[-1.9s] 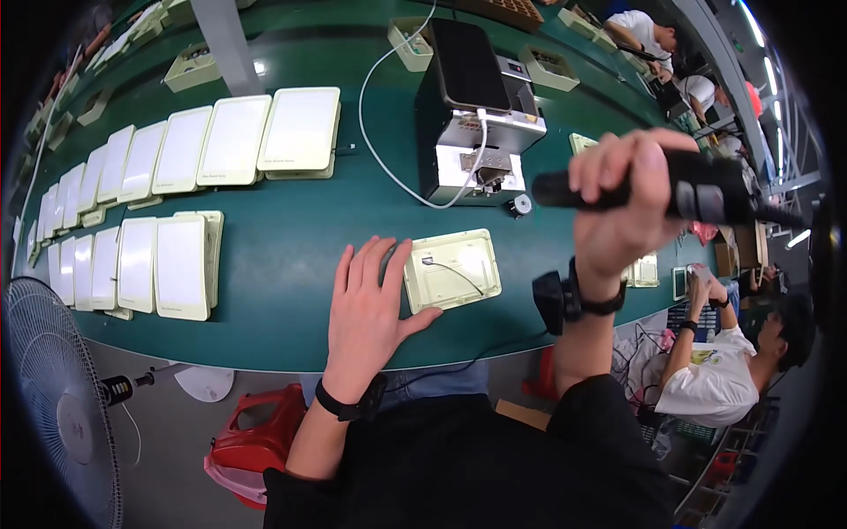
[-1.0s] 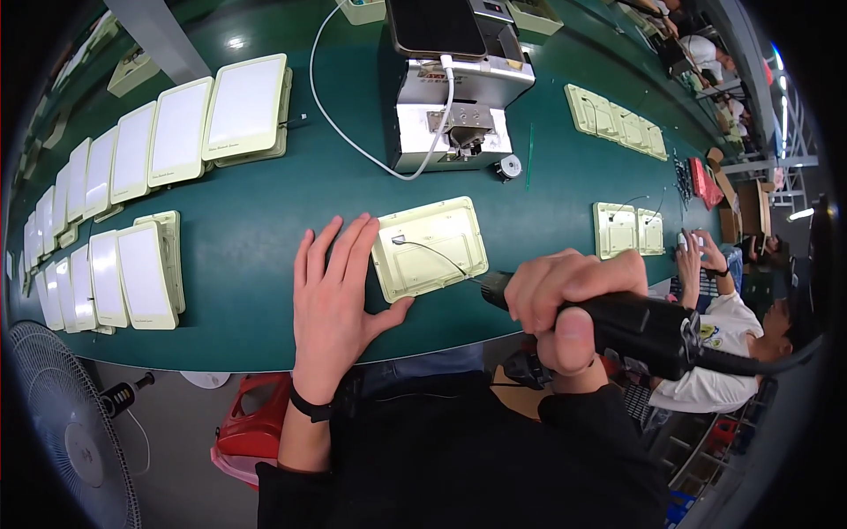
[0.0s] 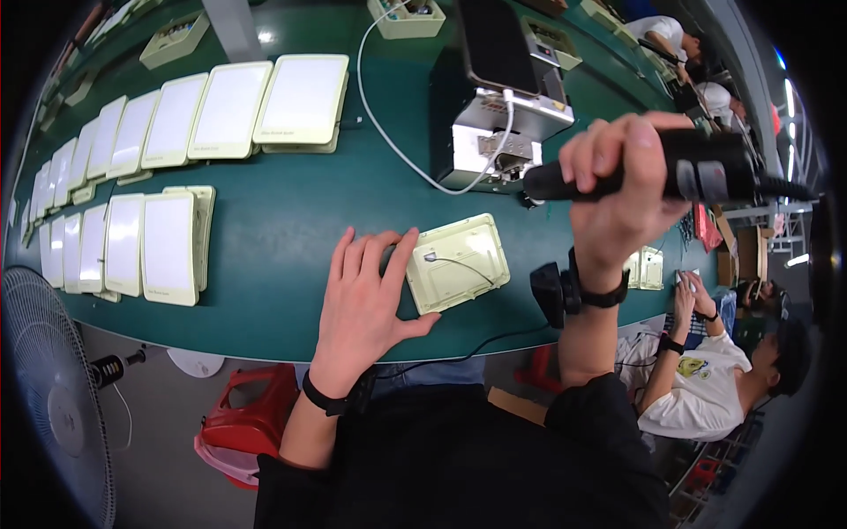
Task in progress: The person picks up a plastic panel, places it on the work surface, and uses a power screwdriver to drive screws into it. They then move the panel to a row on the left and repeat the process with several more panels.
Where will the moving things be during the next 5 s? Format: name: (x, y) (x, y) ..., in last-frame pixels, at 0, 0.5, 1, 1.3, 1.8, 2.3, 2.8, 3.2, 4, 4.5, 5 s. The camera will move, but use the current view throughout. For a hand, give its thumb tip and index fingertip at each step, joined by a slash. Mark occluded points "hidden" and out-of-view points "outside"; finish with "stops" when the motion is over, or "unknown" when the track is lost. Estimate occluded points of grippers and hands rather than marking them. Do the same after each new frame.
black power screwdriver: (642, 172) (574, 340) (557, 347) (594, 353) (582, 323) (610, 331) (698, 422) (733, 305) (596, 231) (583, 244) (648, 159)
cream plastic panel with wire: (457, 263) (457, 263) (450, 262) (411, 263) (219, 253) (156, 249) stops
cream plastic panel with wire: (633, 268) (633, 268) (633, 268) (633, 268) (633, 268) (633, 268) (653, 269) (554, 299) (482, 277) stops
left hand: (422, 311)/(412, 232) (426, 315)/(428, 238) (428, 312)/(456, 260) (404, 323)/(396, 265) (250, 297)/(204, 266) (177, 289)/(145, 260) (595, 310)/(621, 280) (498, 360)/(530, 315) (458, 339)/(479, 305) stops
right hand: (641, 133)/(637, 131) (560, 355)/(571, 307) (532, 356)/(547, 316) (614, 366)/(607, 325) (589, 331)/(580, 295) (608, 344)/(598, 312) (683, 451)/(694, 423) (743, 313)/(740, 272) (573, 213)/(574, 198) (546, 224)/(554, 217) (635, 113)/(636, 104)

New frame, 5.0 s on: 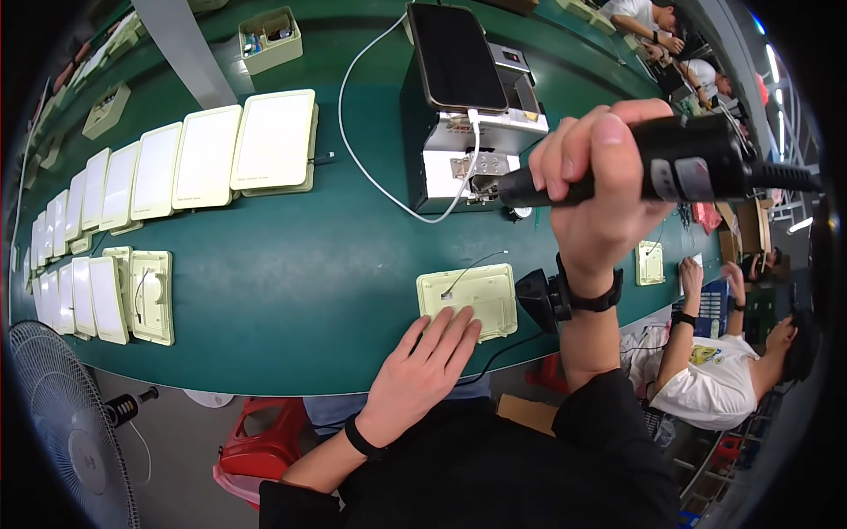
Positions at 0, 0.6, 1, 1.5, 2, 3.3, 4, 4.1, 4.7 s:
black power screwdriver: (625, 169) (612, 262) (601, 262) (623, 164) (540, 315) (649, 301) (623, 286) (622, 284) (635, 253)
cream plastic panel with wire: (467, 304) (467, 304) (467, 304) (467, 304) (467, 304) (468, 288) stops
left hand: (450, 359)/(469, 324) (450, 359)/(469, 324) (447, 362)/(466, 327) (453, 361)/(475, 319) (456, 362)/(471, 326) (438, 369)/(467, 317) (444, 362)/(464, 317) (448, 356)/(464, 317) (449, 329)/(446, 271)
right hand: (606, 120)/(607, 108) (593, 238)/(596, 230) (575, 233)/(581, 233) (607, 106)/(605, 116) (503, 309)/(525, 278) (644, 288)/(646, 265) (606, 261)/(610, 258) (608, 261)/(612, 256) (636, 210)/(633, 196)

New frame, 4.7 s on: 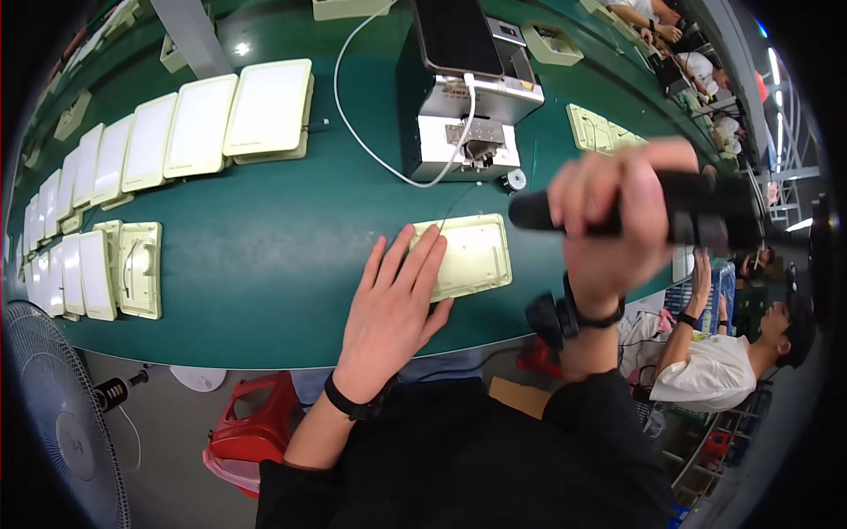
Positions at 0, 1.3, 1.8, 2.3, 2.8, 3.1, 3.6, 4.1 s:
black power screwdriver: (635, 212) (622, 136) (569, 328) (618, 147) (570, 331) (557, 329) (609, 329) (620, 289)
cream plastic panel with wire: (461, 255) (460, 263) (460, 263) (460, 263) (460, 263) (460, 263) (455, 294) (132, 289)
right hand: (636, 168)/(632, 158) (596, 70)/(594, 66) (580, 344)/(582, 299) (617, 92)/(619, 90) (560, 350)/(572, 306) (538, 347)/(551, 304) (652, 344)/(638, 306) (654, 271)/(645, 261)

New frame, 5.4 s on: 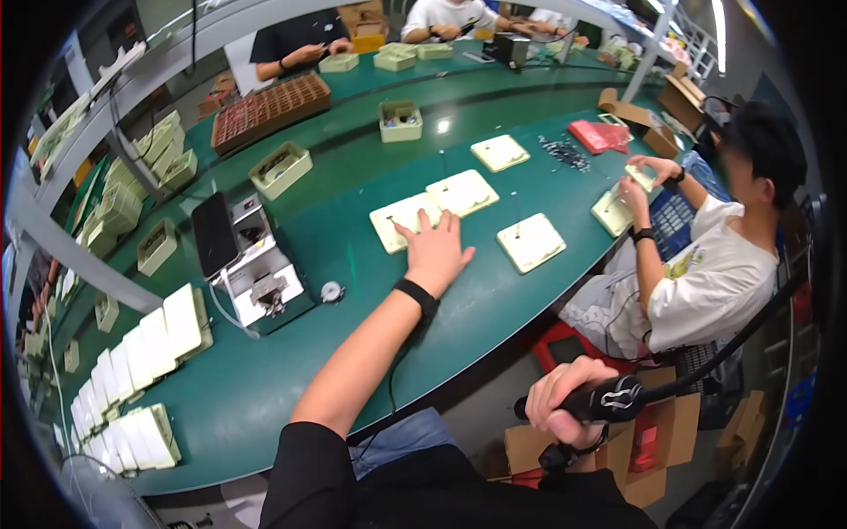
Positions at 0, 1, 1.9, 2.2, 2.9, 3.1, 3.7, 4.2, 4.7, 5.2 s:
black power screwdriver: (589, 401) (233, 268) (241, 318) (277, 354) (244, 342) (225, 270) (231, 356) stops
cream plastic panel with wire: (405, 222) (303, 400) (298, 393) stops
cream plastic panel with wire: (462, 193) (298, 379) stops
left hand: (467, 251)/(449, 215) (363, 432)/(343, 397) (356, 423)/(342, 398) (356, 425)/(343, 398) (350, 420)/(339, 392) (345, 420)/(337, 391) (349, 424)/(340, 392) (352, 428)/(345, 401) stops
right hand: (546, 420)/(558, 402) (209, 253)/(217, 244) (226, 303)/(237, 287) (263, 347)/(281, 328) (231, 333)/(247, 318) (199, 253)/(215, 229) (219, 349)/(229, 335) (221, 351)/(234, 335) stops

